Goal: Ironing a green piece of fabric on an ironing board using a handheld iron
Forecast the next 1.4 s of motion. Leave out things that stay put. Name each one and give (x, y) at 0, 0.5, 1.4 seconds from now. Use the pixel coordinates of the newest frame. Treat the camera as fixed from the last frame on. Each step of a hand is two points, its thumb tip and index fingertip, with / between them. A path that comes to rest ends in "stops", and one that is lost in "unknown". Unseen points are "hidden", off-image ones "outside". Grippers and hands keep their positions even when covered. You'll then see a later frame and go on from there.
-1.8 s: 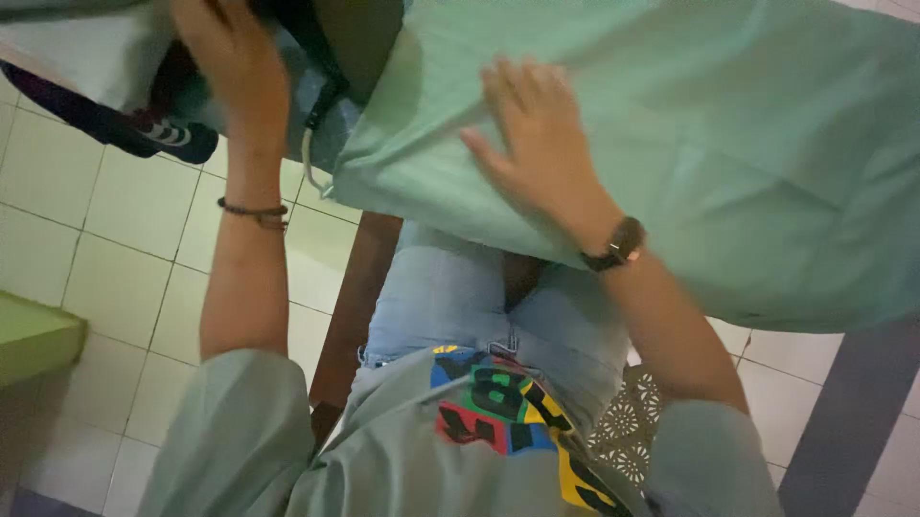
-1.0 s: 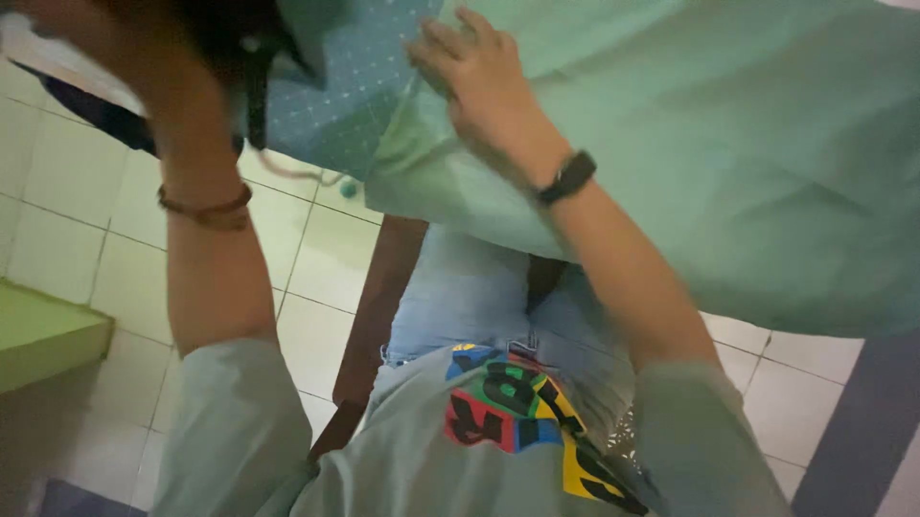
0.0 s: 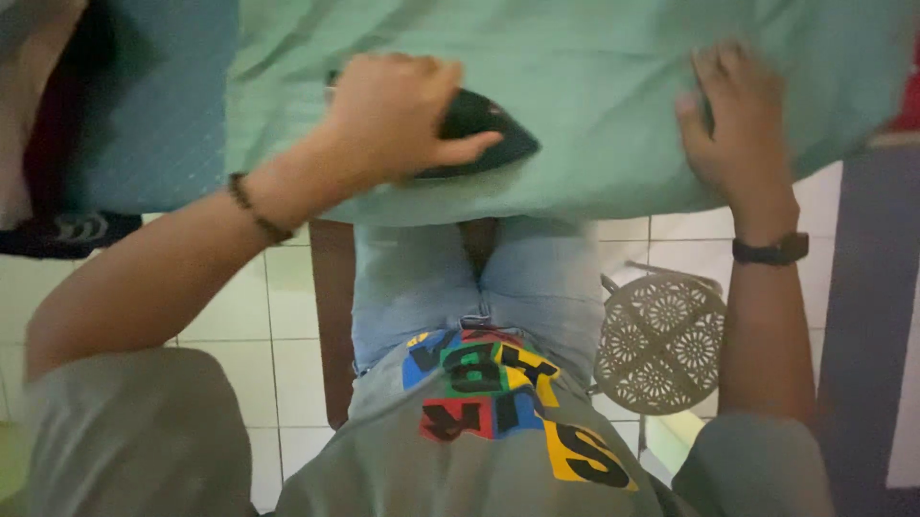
black clothes iron: (428, 129) (545, 126) (618, 124)
left hand: (497, 143)/(439, 104) (625, 150)/(581, 111) (710, 151)/(666, 124)
right hand: (686, 96)/(697, 54) (740, 72)/(749, 31) (779, 47)/(772, 9)

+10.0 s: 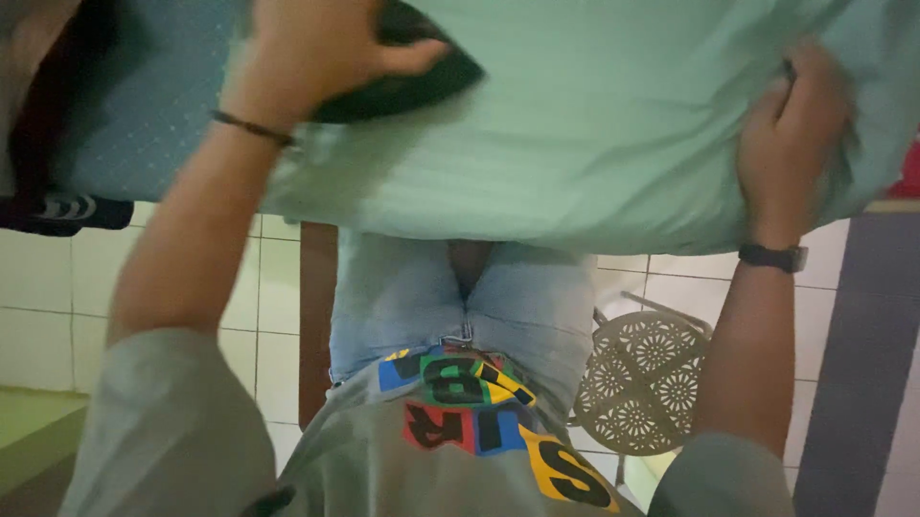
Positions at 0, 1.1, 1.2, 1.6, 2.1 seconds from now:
black clothes iron: (377, 65) (517, 134) (603, 147) (413, 148) (555, 181)
left hand: (472, 64)/(408, 32) (607, 168)/(550, 128) (692, 179)/(651, 146) (494, 160)/(425, 132) (641, 226)/(590, 194)

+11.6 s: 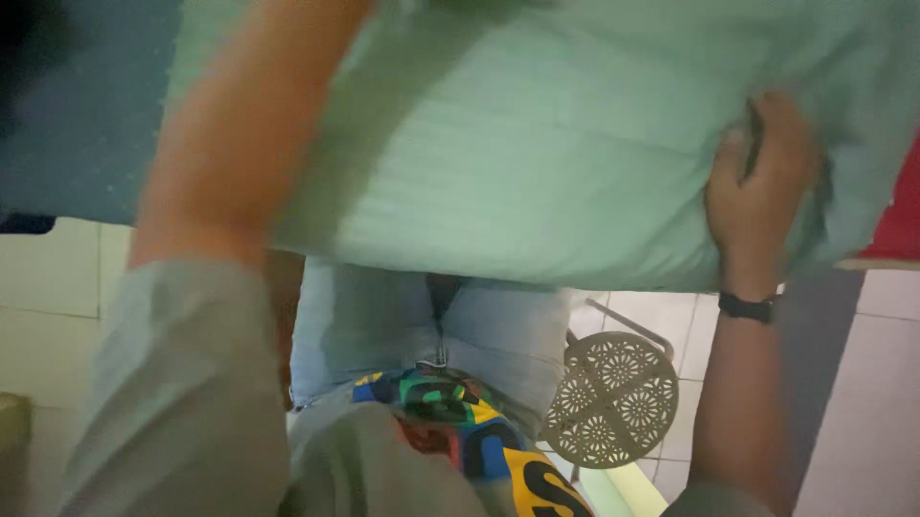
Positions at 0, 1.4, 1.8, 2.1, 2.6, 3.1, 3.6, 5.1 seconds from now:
black clothes iron: hidden hidden hidden hidden (605, 80) (396, 96) (604, 152) (321, 180)
right hand: (737, 133)/(753, 98) (771, 119)/(790, 84) (787, 121)/(797, 83) (784, 120)/(798, 80) (783, 117)/(793, 79) (788, 120)/(797, 83) (781, 124)/(797, 83) (781, 121)/(782, 91)

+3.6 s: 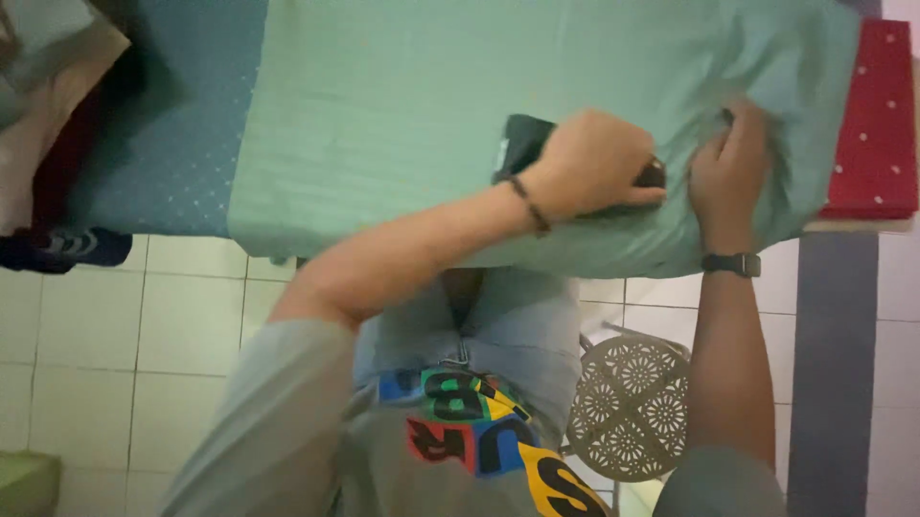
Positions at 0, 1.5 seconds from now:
black clothes iron: (578, 169) (344, 204)
left hand: (661, 195)/(615, 171) (416, 210)/(344, 200)

